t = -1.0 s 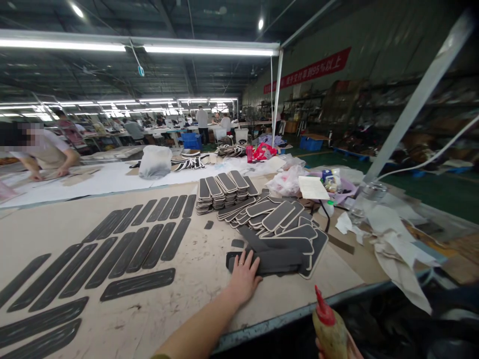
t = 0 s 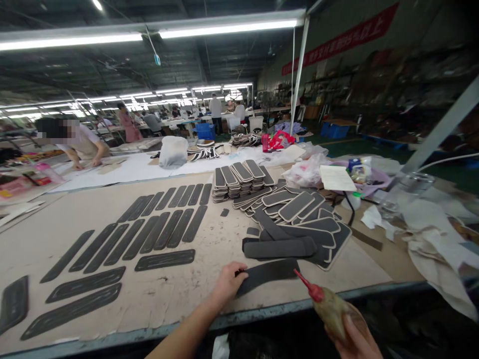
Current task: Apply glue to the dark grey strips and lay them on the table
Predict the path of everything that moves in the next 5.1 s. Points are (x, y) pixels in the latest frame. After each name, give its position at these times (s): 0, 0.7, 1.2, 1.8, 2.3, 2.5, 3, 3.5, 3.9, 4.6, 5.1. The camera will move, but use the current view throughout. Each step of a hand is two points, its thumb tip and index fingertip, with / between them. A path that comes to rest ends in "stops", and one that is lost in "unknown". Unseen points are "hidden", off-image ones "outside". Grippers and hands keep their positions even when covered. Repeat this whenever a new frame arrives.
glue bottle with red nozzle: (333, 311) (263, 301) (256, 296) (273, 288) (304, 277) (307, 278) (260, 299) (266, 304) (301, 293) (276, 297) (298, 296)
left hand: (245, 274)/(249, 270) (233, 298)/(239, 298) (234, 298)/(239, 297) (234, 297)/(239, 295) stops
right hand: (348, 319)/(344, 306) (273, 305)/(271, 300) (266, 300)/(262, 298) (283, 296)/(278, 292) (313, 284)/(311, 281) (316, 283)/(318, 281) (270, 302)/(266, 300) (278, 311)/(272, 308) (309, 299)/(310, 295) (286, 304)/(282, 300) (309, 299)/(309, 297)

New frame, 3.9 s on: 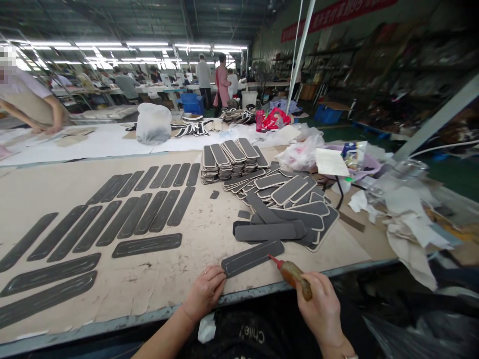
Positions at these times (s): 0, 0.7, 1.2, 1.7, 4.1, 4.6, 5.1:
glue bottle with red nozzle: (292, 275) (266, 281) (288, 279) (307, 267) hidden hidden (330, 287)
dark grey strip: (253, 257) (254, 258) (254, 259) (254, 260) (135, 270) (146, 265) (146, 265)
left hand: (223, 280)/(229, 278) (223, 280)/(228, 279) (224, 279)/(229, 276) (223, 279)/(229, 276) (167, 254)/(173, 252) (245, 240)/(242, 243) (243, 232)/(244, 236)
right hand: (300, 280)/(300, 277) (276, 287)/(273, 283) (299, 281)/(300, 279) (314, 269)/(316, 268) unknown

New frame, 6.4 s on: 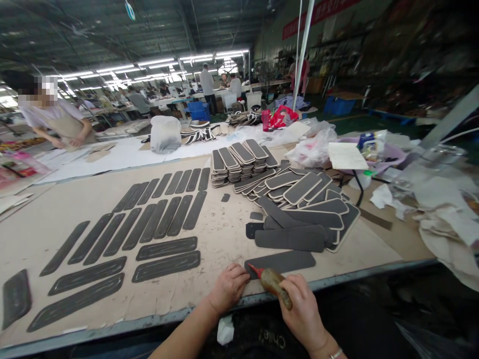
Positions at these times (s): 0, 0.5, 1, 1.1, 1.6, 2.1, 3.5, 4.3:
glue bottle with red nozzle: (273, 283) (318, 279) (330, 284) (312, 287) (277, 291) (307, 297) (350, 296) (351, 289)
left hand: (247, 279)/(253, 279) (247, 279)/(253, 277) (246, 280)/(252, 280) (247, 281)/(252, 282) (247, 282)/(251, 283) (247, 281)/(252, 283) (247, 282)/(252, 284) (249, 279)/(247, 289)
right hand: (285, 290)/(279, 288) (328, 287)/(326, 283) (340, 290)/(345, 290) (321, 293)/(325, 292) (288, 298)/(284, 295) (316, 304)/(315, 300) (361, 304)/(367, 304) (361, 292)/(368, 291)

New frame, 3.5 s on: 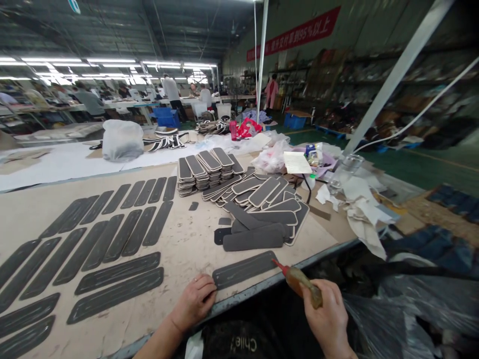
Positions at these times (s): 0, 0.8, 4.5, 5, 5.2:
dark grey strip: (245, 269) (245, 269) hidden (97, 330) (97, 330)
dark grey strip: (253, 240) (253, 240) (263, 240) (255, 267) (253, 268)
left hand: (215, 292)/(220, 293) (216, 288)/(214, 298) (237, 247)/(234, 251) (230, 278)/(226, 286) unknown
right hand: (307, 287)/(312, 286) (307, 276)/(312, 275) unknown

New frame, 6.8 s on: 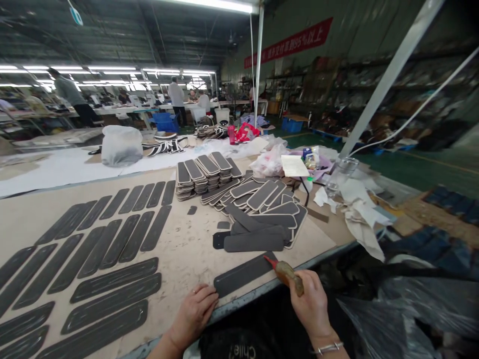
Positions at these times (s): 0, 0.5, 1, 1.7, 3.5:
glue bottle with red nozzle: (287, 275) (262, 294) (245, 310) (299, 287) (307, 287)
right hand: (292, 277)/(294, 275) (271, 296)/(272, 294) (255, 310)/(252, 309) (304, 290)/(307, 288) (312, 287)/(316, 286)

